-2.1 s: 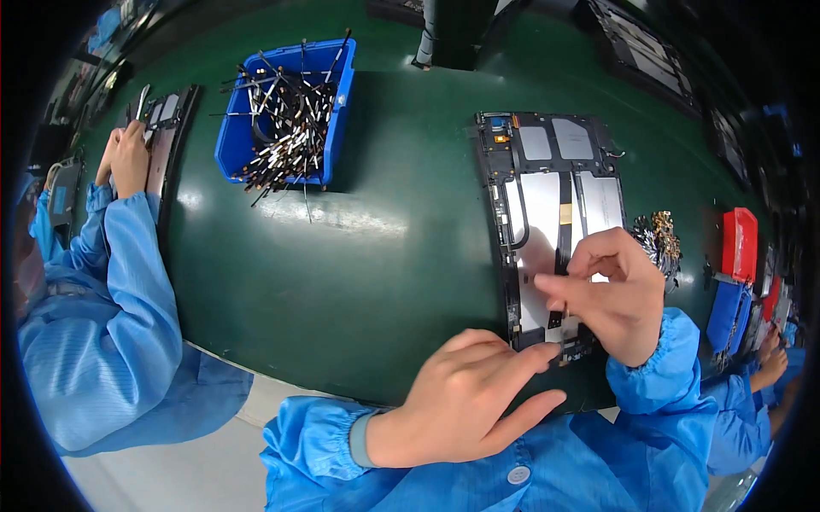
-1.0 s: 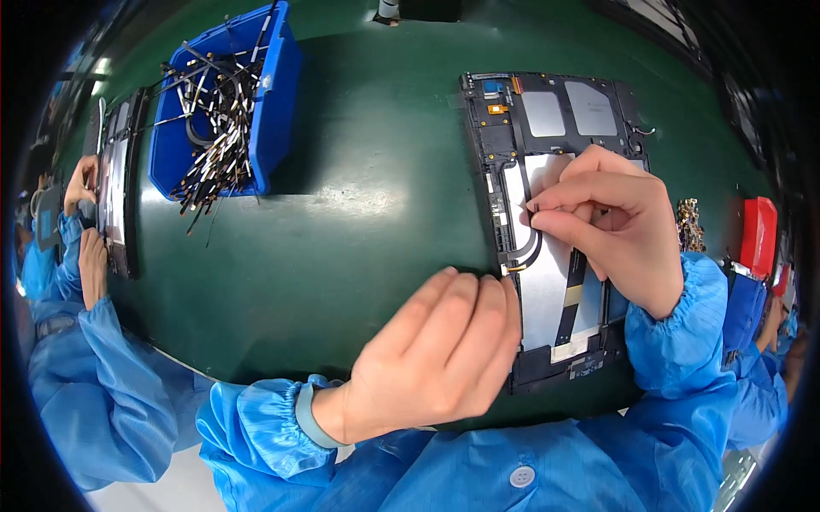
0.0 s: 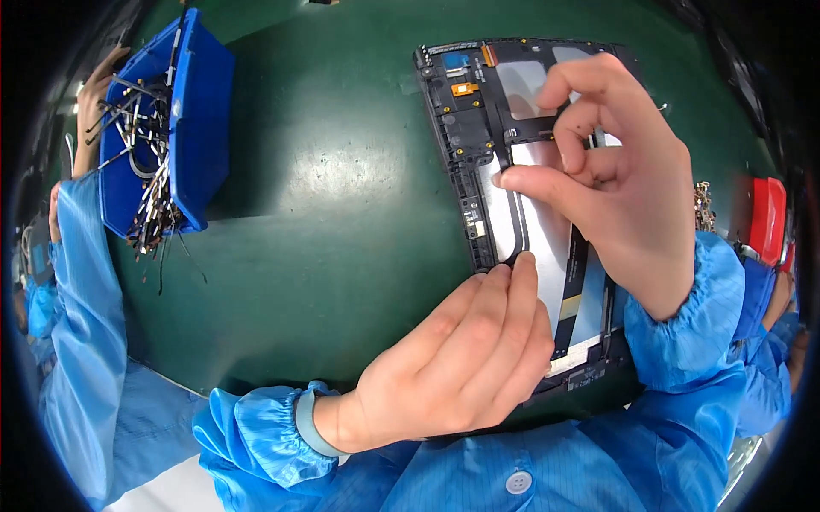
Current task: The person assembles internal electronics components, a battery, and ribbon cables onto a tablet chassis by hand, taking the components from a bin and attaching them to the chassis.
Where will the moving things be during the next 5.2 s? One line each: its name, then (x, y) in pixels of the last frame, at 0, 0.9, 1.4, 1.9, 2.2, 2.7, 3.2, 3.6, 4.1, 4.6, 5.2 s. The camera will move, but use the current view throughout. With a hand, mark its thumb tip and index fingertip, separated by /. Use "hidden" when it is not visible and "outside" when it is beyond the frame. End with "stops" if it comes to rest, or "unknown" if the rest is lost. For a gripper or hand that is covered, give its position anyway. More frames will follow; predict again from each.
black tablet chassis with silver panels: (538, 211) (785, 183) hidden hidden outside outside stops
black tablet chassis with silver panels: hidden hidden outside (698, 166) (561, 253) (500, 206) (571, 234) stops
left hand: (533, 342)/(512, 300) (678, 47)/outside outside (635, 279)/(607, 180) (491, 418)/(440, 340) (502, 412)/(494, 357) (642, 423)/(657, 396) (691, 432)/(692, 408) (374, 303)/(389, 243) (171, 61)/(175, 59) (188, 49)/(148, 35)

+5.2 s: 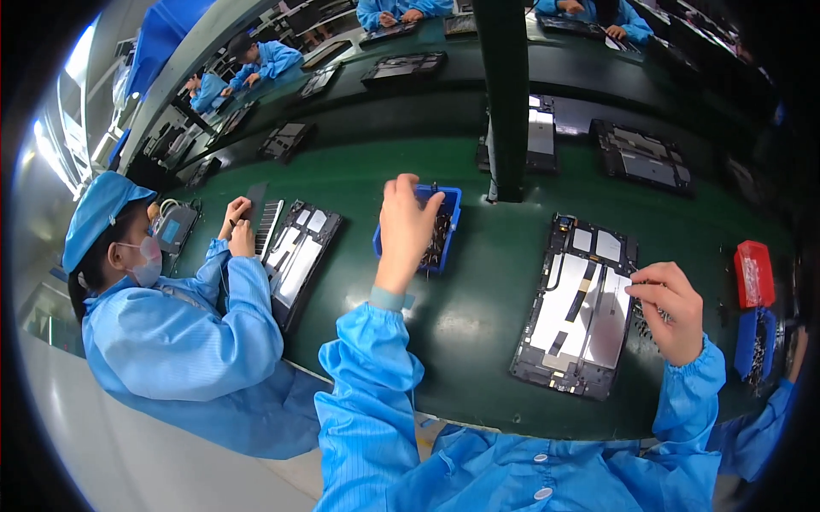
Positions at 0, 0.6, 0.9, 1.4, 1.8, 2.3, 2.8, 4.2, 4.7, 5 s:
thin black ribbon cable: hidden hidden (427, 192) (419, 224) (615, 325) (680, 342) (681, 344) (578, 312) (566, 302) (560, 293)
left hand: (437, 199)/(416, 178) (442, 186)/(435, 180) (428, 186)/(426, 182) (399, 208)/(400, 200) (568, 339)/(569, 320) (638, 394)/(658, 367) (660, 388)/(677, 359) (549, 359)/(553, 353) (520, 337)/(525, 315) (530, 334)/(533, 311)
right hand: (649, 300)/(636, 291) (643, 324)/(632, 314) (632, 348)/(620, 338) (575, 363)/(560, 341) (605, 346)/(604, 310) (656, 376)/(658, 347) (663, 380)/(682, 357) (593, 350)/(576, 330) (574, 302)/(562, 286) (568, 296)/(559, 282)

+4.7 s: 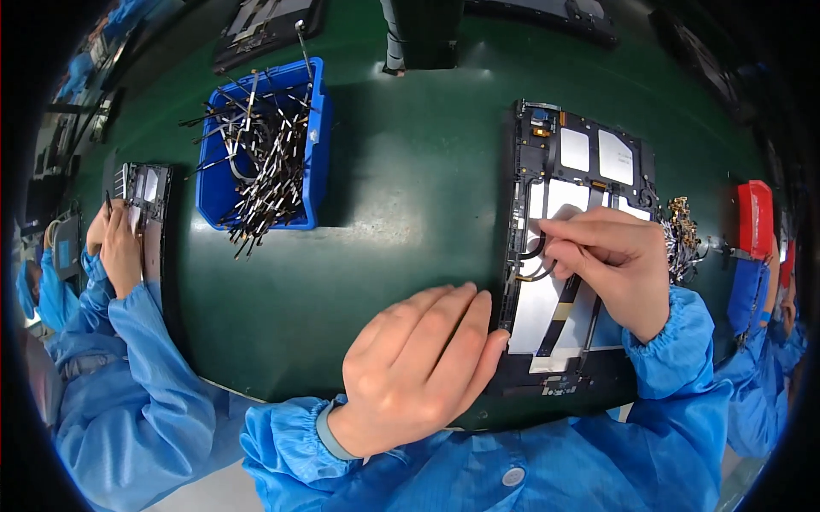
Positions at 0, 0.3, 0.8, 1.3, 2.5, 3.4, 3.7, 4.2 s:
black tablet chassis with silver panels: (577, 250) (573, 242) (576, 244) (575, 236) (567, 231) (570, 253) (588, 267) outside
thin black ribbon cable: (553, 262) (546, 252) (547, 254) (550, 253) (550, 235) (547, 223) (547, 223) hidden
left hand: (476, 331)/(483, 298) (491, 314)/(494, 276) (491, 307)/(499, 276) (490, 304)/(502, 271) (522, 301)/(534, 296) (501, 337)/(508, 280) (500, 318)/(473, 249) (183, 19)/(205, 4)
right hand: (562, 250)/(543, 224) (552, 241)/(537, 217) (551, 238)/(540, 216) (552, 245)/(541, 215) (558, 225)/(558, 213) (623, 295)/(654, 236) (612, 295)/(657, 234) (672, 4)/outside

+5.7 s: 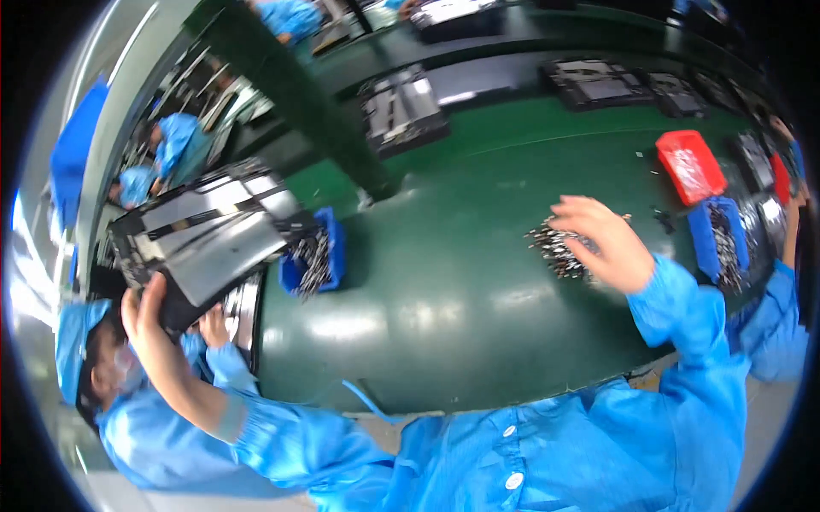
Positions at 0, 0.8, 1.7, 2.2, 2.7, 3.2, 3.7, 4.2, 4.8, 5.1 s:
black tablet chassis with silver panels: (211, 241) (490, 313) (472, 297) (472, 297) (472, 297) (472, 297) (465, 291) (462, 290) stops
thin black ribbon cable: hidden (359, 227) (541, 300) (567, 322) (418, 333) (477, 349) (465, 311) (466, 303) (460, 299) (461, 296)
left hand: (155, 282)/(151, 269) (482, 404)/(476, 378) (537, 352)/(548, 319) (573, 349)/(580, 333) (443, 364)/(455, 361) (481, 372)/(484, 368) (434, 355)/(434, 332) (435, 345)/(443, 332) (466, 346)/(461, 333) (472, 348)/(467, 334)
right hand: (570, 236)/(559, 221) (368, 242)/(366, 226) (552, 336)/(545, 316) (594, 330)/(596, 315) (700, 172)/(699, 155) (484, 351)/(456, 337) (472, 304)/(461, 296) (474, 299)/(462, 285) (466, 290)/(456, 277) (471, 278)/(458, 246)

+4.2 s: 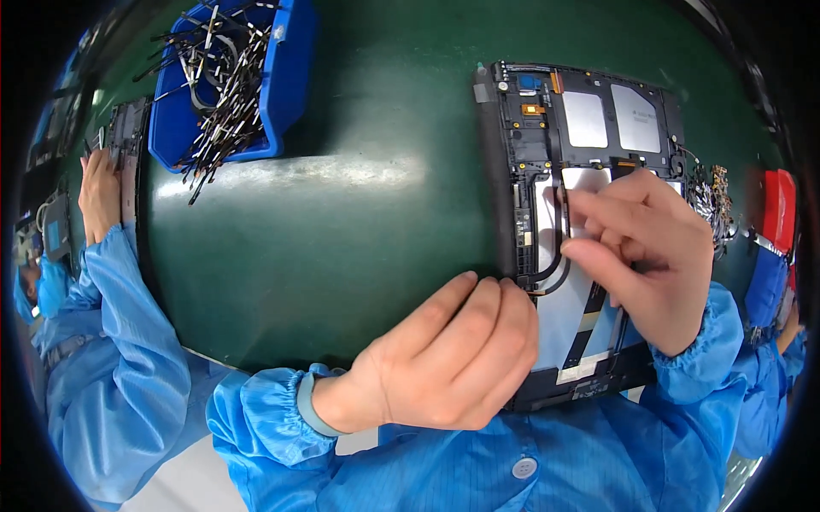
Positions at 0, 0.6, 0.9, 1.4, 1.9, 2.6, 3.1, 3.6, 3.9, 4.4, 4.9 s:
black tablet chassis with silver panels: (589, 237) (582, 229) (582, 223) (593, 262) hidden hidden outside hidden hidden hidden hidden
black tablet chassis with silver panels: hidden hidden hidden hidden outside outside (569, 296) (581, 257) stops
thin black ribbon cable: (568, 250) (556, 235) (559, 230) (523, 224) hidden hidden hidden hidden hidden hidden hidden
thin black ribbon cable: hidden hidden hidden hidden hidden hidden hidden (280, 20) (273, 18) (409, 186) (669, 439)
left hand: (490, 321)/(513, 299) (555, 343)/(545, 308) (562, 346)/(554, 311) (498, 371)/(459, 298) outside unknown
right hand: (583, 246)/(575, 214) (574, 222)/(569, 192) (580, 197)/(593, 131) (618, 348)/(659, 300) (780, 350)/(795, 314) unknown

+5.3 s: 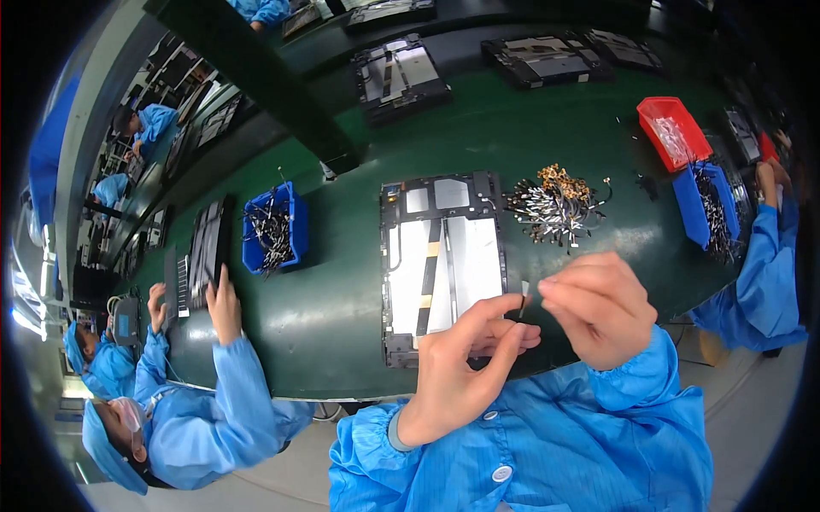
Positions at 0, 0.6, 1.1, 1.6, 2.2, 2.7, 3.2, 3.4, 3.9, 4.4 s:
black tablet chassis with silver panels: (443, 266) (443, 266) (443, 266) (452, 270) (461, 268) (461, 272) (457, 272) stops
thin black ribbon cable: (523, 305) (393, 325) (464, 315) (419, 282) (421, 272) (419, 270) (418, 266) (417, 266) stops
left hand: (514, 329)/(518, 298) (401, 336)/(402, 321) (449, 361)/(453, 342) (390, 341)/(386, 321) (391, 319)/(397, 303) (418, 317)/(418, 302) (416, 313)/(419, 300) stops
right hand: (537, 306)/(538, 287) (685, 128)/(685, 120) (503, 300)/(464, 276) (424, 282)/(413, 273) (424, 281)/(410, 260) (429, 263)/(423, 254) (424, 252)/(421, 245) (421, 252)/(419, 244) (421, 253)/(415, 248) (428, 238)/(410, 204)

